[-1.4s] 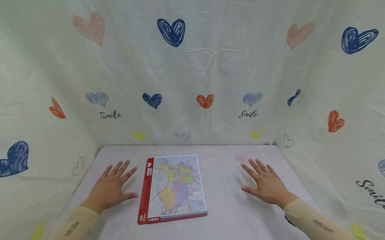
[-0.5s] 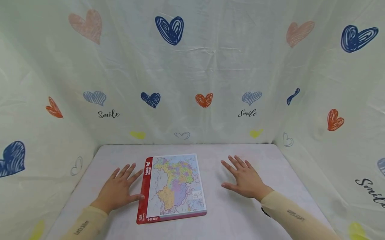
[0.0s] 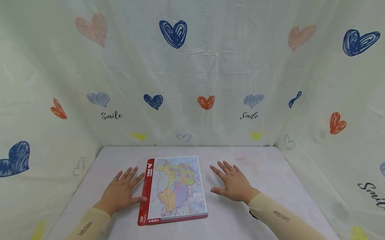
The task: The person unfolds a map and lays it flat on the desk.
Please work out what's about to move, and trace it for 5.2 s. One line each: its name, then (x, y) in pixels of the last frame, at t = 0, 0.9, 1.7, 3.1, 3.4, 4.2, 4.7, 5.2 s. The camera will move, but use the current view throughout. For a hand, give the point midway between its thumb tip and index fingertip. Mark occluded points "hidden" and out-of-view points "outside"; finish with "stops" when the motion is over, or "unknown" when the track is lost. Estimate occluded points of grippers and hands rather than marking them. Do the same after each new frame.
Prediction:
right hand: (210, 180) (197, 187) (192, 191) (194, 188) (195, 187) (196, 186) (197, 184) (199, 182)

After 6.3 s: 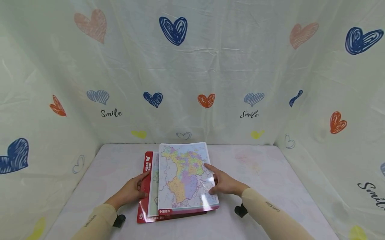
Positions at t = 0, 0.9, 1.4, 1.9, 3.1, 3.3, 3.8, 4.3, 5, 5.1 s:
left hand: (146, 185) (146, 185) (144, 185) (143, 185) (141, 184) (140, 184) (138, 184) (137, 184) stops
right hand: (205, 179) (210, 178) (211, 177) (212, 177) (214, 176) (215, 176) (216, 175) (217, 175) (220, 175) (221, 175)

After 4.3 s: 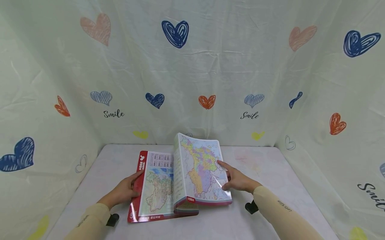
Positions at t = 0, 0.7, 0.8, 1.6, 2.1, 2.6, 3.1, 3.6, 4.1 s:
folding map with red border: (182, 178) (183, 177) (184, 177) (187, 176) (188, 175) (190, 175) (191, 175) stops
left hand: (139, 184) (137, 184) (137, 184) (134, 184) (132, 184) (131, 184) (129, 184) stops
right hand: (218, 176) (221, 175) (222, 175) (226, 174) (229, 175) (232, 175) (235, 175) (237, 176) (239, 176)

